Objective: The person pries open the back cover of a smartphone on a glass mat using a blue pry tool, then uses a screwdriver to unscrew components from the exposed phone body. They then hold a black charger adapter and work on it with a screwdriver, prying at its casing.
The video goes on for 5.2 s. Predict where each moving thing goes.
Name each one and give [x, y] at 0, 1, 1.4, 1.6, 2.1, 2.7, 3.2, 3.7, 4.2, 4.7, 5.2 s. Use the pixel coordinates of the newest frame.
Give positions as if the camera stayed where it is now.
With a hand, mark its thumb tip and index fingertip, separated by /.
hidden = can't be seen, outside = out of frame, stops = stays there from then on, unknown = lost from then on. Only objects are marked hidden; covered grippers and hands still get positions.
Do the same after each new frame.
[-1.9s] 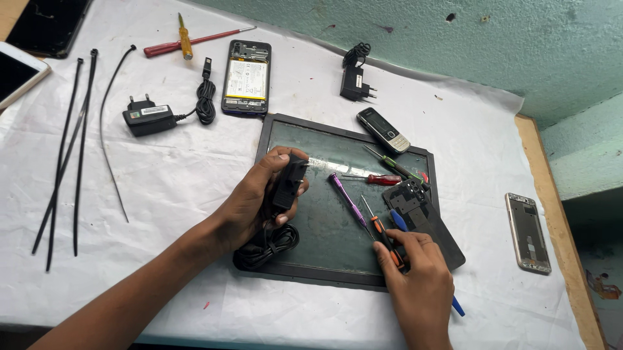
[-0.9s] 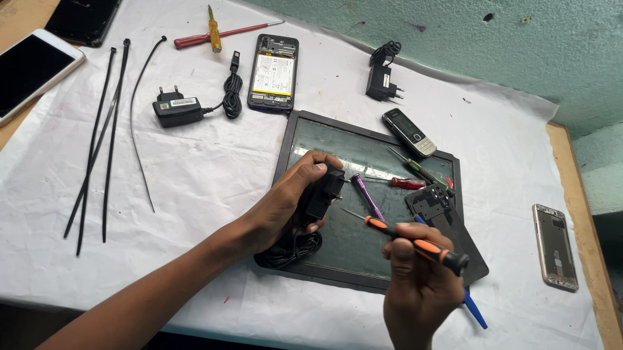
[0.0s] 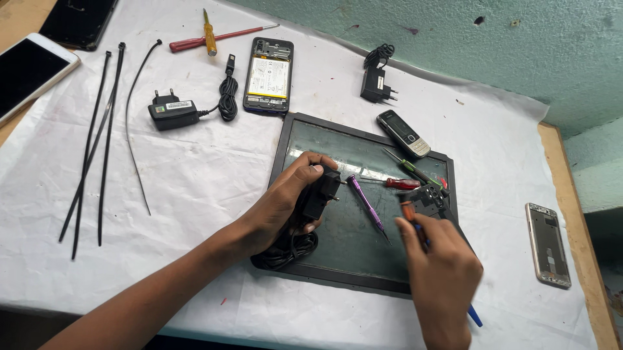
black charger adapter with coiled cable: [318, 196] [319, 197] [319, 196] [320, 195] [322, 197] [323, 199] [323, 198] [324, 201] [326, 203] stops
orange and black screwdriver: [413, 220] [385, 211] stops
small red-handled screwdriver: [392, 183] [391, 183] [424, 182] [386, 232] [368, 234] [362, 232] [357, 228] [354, 231] [354, 232] [352, 231] [361, 231]
left hand: [319, 166]/[335, 173] [320, 169]/[335, 175] [320, 166]/[335, 175] [319, 165]/[335, 174] [322, 169]/[334, 175] [327, 171]/[335, 174] [329, 172]/[334, 178] [329, 173]/[332, 183] [333, 176]/[334, 187] [334, 176]/[335, 190] [338, 181]/[337, 187]
right hand: [401, 224]/[417, 220] [400, 184]/[400, 176] [417, 181]/[425, 176] [382, 238]/[385, 227] [366, 243]/[368, 225] [360, 240]/[366, 229] [354, 238]/[363, 233] [355, 241]/[365, 239] [360, 241]/[367, 238] [353, 247]/[360, 240] [361, 239]/[373, 225]

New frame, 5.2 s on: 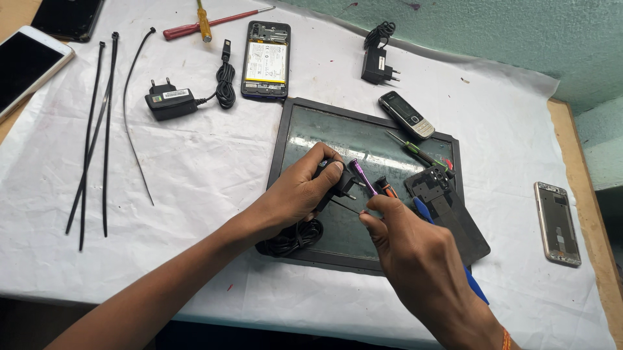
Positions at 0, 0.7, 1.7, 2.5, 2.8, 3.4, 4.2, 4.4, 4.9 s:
small red-handled screwdriver: [364, 214] [363, 210] [366, 212] [365, 206] [363, 203] [356, 200] [365, 206] stops
left hand: [339, 164]/[339, 171] [337, 159]/[335, 166] [340, 160]/[332, 161] [327, 148]/[333, 163] [323, 146]/[334, 165] [320, 143]/[336, 165] [326, 145]/[337, 167] stops
right hand: [364, 222]/[376, 207] [364, 219]/[373, 216] [358, 215]/[377, 222] [361, 212]/[375, 216] [359, 211]/[370, 202] [375, 210]/[361, 191] [367, 222]/[368, 207] [366, 210]/[371, 207] [375, 200]/[383, 210]

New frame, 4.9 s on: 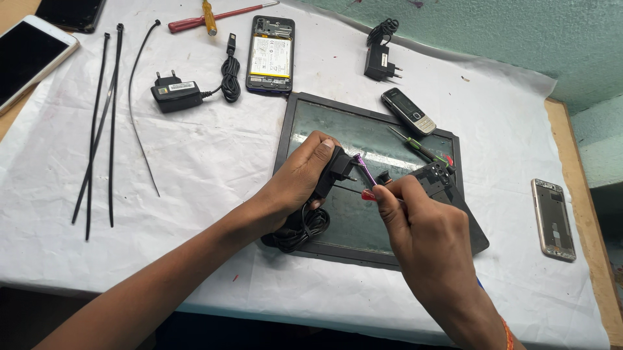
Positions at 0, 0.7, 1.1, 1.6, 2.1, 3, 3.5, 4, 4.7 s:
right hand: [378, 193]/[385, 204] [368, 208]/[373, 199] [367, 213]/[370, 207] [379, 195]/[384, 191] [371, 207]/[376, 202] [366, 225]/[367, 211] [386, 189]/[378, 205] [373, 207]/[373, 205] [378, 203]/[382, 201]

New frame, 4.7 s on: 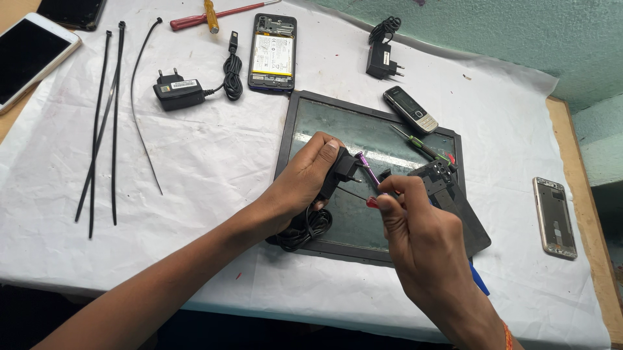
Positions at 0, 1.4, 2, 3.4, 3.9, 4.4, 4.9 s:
small red-handled screwdriver: [374, 202] [374, 208] [380, 213] stops
right hand: [380, 201]/[384, 200] [370, 209]/[386, 206] [365, 223]/[378, 210] [377, 220]/[382, 205] [374, 217]/[384, 206] [373, 223]/[371, 214] [377, 217]/[387, 204]

